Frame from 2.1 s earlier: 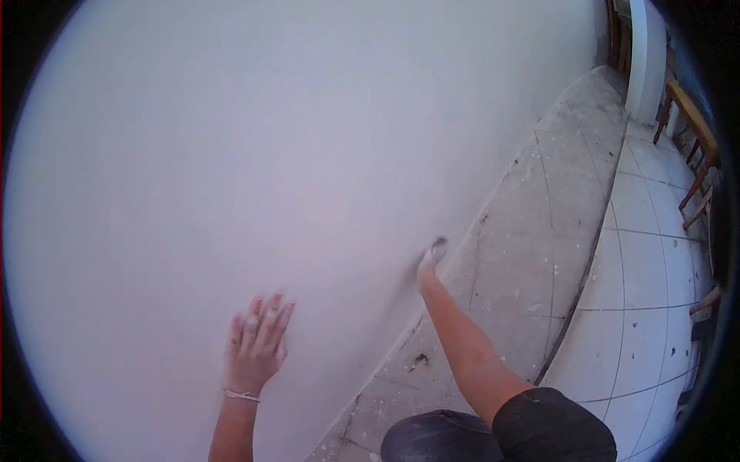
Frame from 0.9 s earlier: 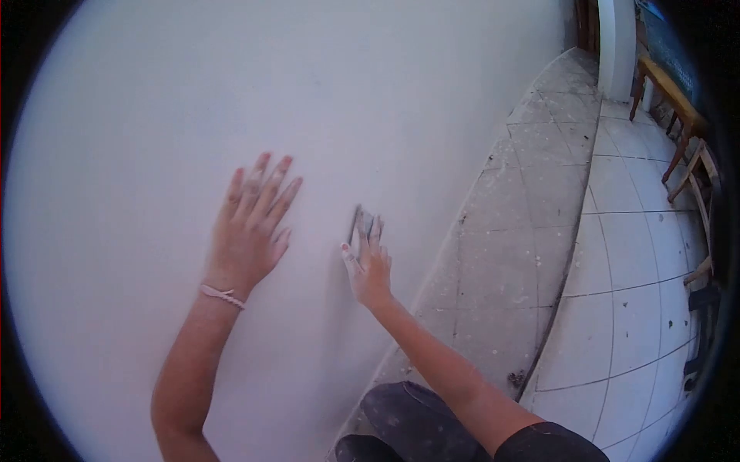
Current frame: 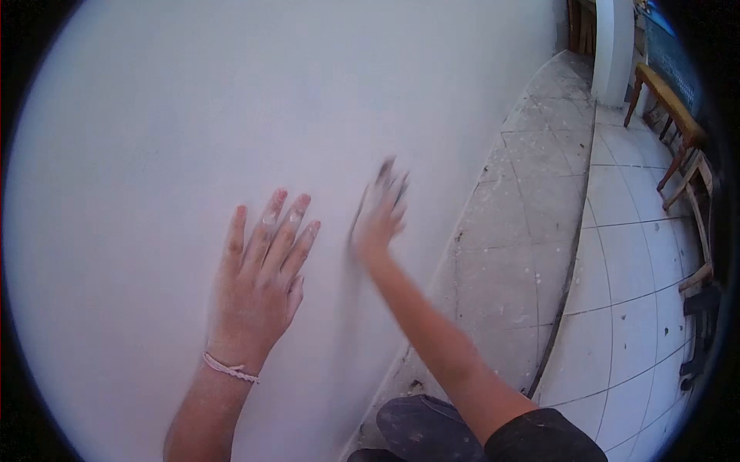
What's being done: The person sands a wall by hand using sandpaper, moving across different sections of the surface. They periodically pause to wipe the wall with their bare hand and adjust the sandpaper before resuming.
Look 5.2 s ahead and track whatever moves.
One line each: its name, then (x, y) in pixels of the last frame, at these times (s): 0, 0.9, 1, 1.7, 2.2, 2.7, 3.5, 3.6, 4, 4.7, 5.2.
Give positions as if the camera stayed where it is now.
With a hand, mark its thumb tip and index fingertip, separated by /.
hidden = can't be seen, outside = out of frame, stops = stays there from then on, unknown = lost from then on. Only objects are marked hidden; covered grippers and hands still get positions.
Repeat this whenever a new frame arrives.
folded sandpaper sheet: (392, 182) (356, 230) (391, 170) (395, 203) (381, 224) (389, 200) (376, 214) (374, 214) (386, 197) (394, 174) (428, 222)
right hand: (363, 192)/(388, 166) (334, 230)/(364, 193) (366, 184)/(393, 158) (380, 226)/(389, 202) (376, 232)/(382, 207) (379, 218)/(385, 194) (371, 221)/(375, 202) (370, 220)/(375, 201) (379, 206)/(387, 195) (384, 192)/(391, 176) (436, 210)/(430, 198)

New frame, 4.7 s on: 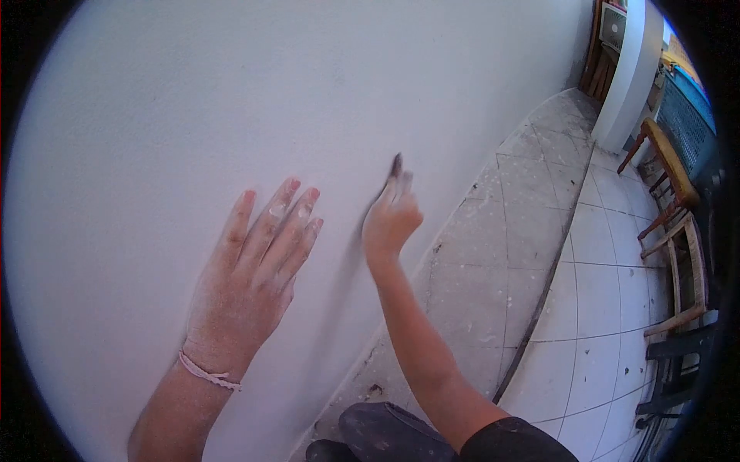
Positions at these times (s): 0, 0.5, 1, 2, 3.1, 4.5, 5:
folded sandpaper sheet: (400, 176) (426, 232) (455, 334) (513, 410) (418, 412) (445, 356) (338, 182)
left hand: (291, 267)/(315, 225) (294, 278)/(321, 225) (372, 230)/(397, 192) (358, 313)/(364, 289) (398, 410)/(392, 395) (175, 75)/outside unknown
right hand: (387, 192)/(396, 178) (438, 222)/(432, 207) (475, 326)/(459, 311) (540, 396)/(520, 392) (438, 404)/(412, 397) (444, 359)/(439, 339) (290, 200)/(316, 139)

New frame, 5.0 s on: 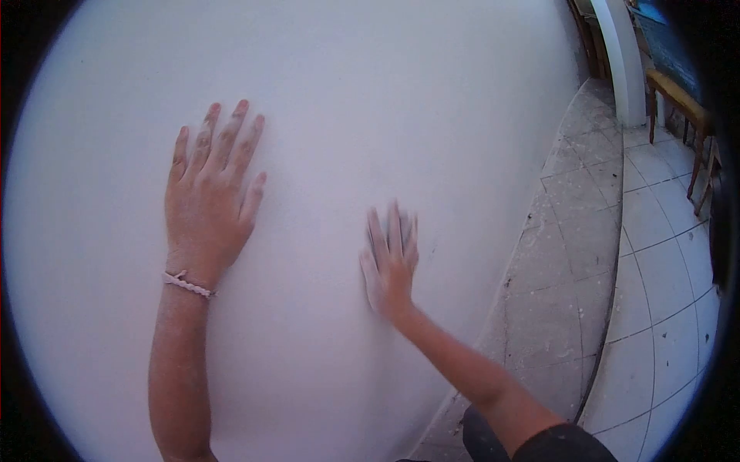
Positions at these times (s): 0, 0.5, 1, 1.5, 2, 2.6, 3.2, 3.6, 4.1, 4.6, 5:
folded sandpaper sheet: (392, 237) (393, 155) (399, 169) (381, 134) (321, 224) (290, 236) (291, 227) (347, 134) (432, 153) (452, 202) (441, 262)
left hand: (255, 170)/(259, 113) (227, 117)/(223, 71) (233, 121)/(224, 89) (234, 131)/(230, 117) (250, 151)/(246, 103) (252, 151)/(247, 102) (248, 152)/(253, 106) (246, 149)/(258, 104) (252, 149)/(268, 98) (258, 149)/(263, 102) (262, 147)/(266, 104)
right hand: (365, 254)/(372, 213) (360, 185)/(369, 148) (374, 192)/(388, 156) (358, 156)/(368, 127) (329, 245)/(329, 205) (295, 276)/(280, 241) (295, 270)/(272, 244) (328, 177)/(327, 143) (408, 173)/(409, 148) (429, 215)/(440, 191) (425, 278)/(440, 251)

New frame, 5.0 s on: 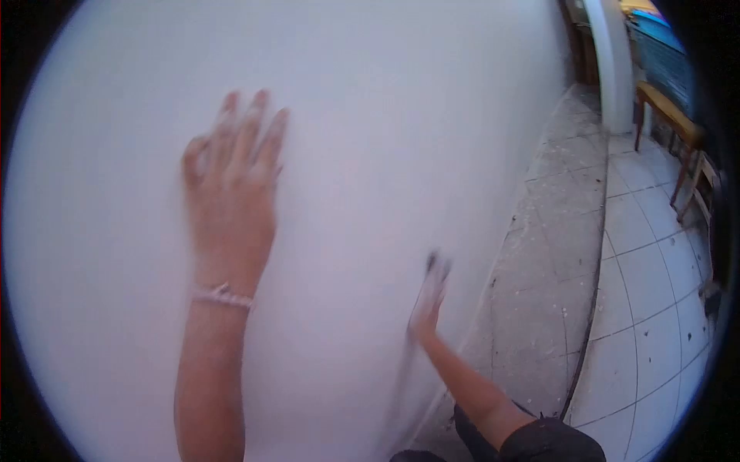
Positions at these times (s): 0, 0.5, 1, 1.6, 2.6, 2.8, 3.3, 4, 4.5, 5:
folded sandpaper sheet: (437, 269) (412, 260) (417, 258) (422, 175) (453, 375) (470, 373) (470, 378) (471, 416) (465, 422) (465, 419)
left hand: (274, 162)/(280, 114) (166, 334)/(134, 279) (207, 206)/(182, 137) (252, 196)/(251, 131) (408, 229)/(416, 186) (408, 295)/(419, 260) outside outside outside outside/(113, 449)
right hand: (422, 285)/(436, 259) (398, 283)/(404, 251) (406, 285)/(415, 251) (402, 191)/(417, 161) (465, 381)/(454, 365) (481, 362)/(466, 357) (479, 361)/(476, 363) (469, 401)/(460, 407) (472, 399)/(450, 415) (467, 395)/(449, 409)

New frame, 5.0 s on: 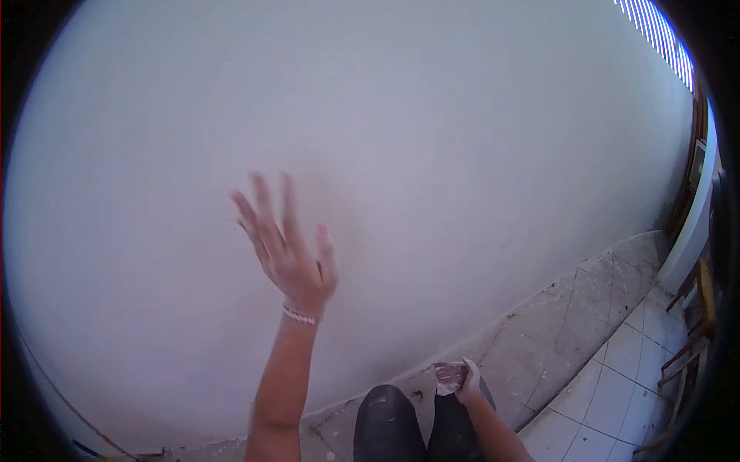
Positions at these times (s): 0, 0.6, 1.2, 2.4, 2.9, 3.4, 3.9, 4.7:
folded sandpaper sheet: (451, 378) (442, 376) (424, 376) (408, 375) (410, 373) (400, 371) (388, 364) (523, 337)
left hand: (322, 221)/(289, 178) (370, 249)/(363, 215) (377, 365)/(385, 345) (402, 374)/(414, 362) (402, 375)/(402, 361) (388, 360)/(409, 354) (373, 347)/(386, 335) (502, 345)/(511, 334)
right hand: (466, 358)/(446, 363) (449, 361)/(439, 363) (431, 368)/(423, 367) (391, 407)/(407, 372) (390, 408)/(413, 369) (376, 403)/(404, 366) (361, 398)/(390, 362) (524, 354)/(523, 329)

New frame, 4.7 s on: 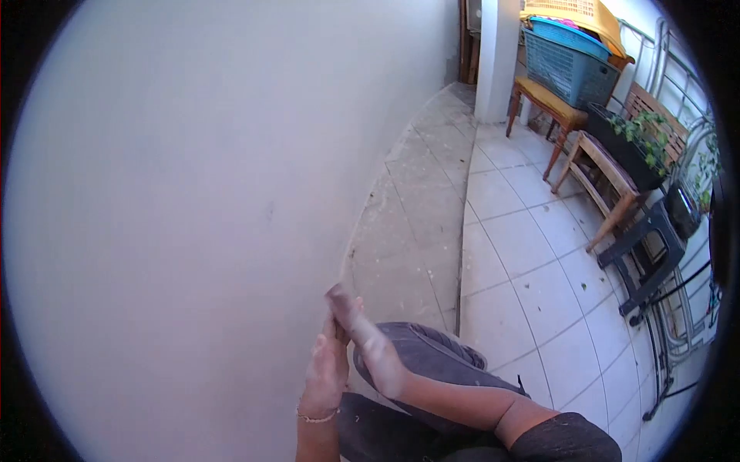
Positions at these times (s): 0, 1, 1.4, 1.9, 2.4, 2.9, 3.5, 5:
folded sandpaper sheet: (342, 307) (384, 197) (398, 179) (424, 202) (423, 167) (461, 121) (395, 108) (304, 90)
left hand: (323, 339)/(334, 304) (208, 291)/(176, 270) (253, 230)/(223, 188) (230, 251)/(205, 217) (225, 260)/(203, 226) (219, 271)/(187, 249) (263, 94)/(249, 53) (226, 114)/(201, 93)
right hand: (359, 329)/(337, 293) (401, 187)/(378, 180) (411, 167)/(384, 167) (434, 191)/(414, 186) (439, 159)/(419, 158) (471, 132)/(457, 113) (400, 108)/(382, 113) (301, 113)/(293, 94)

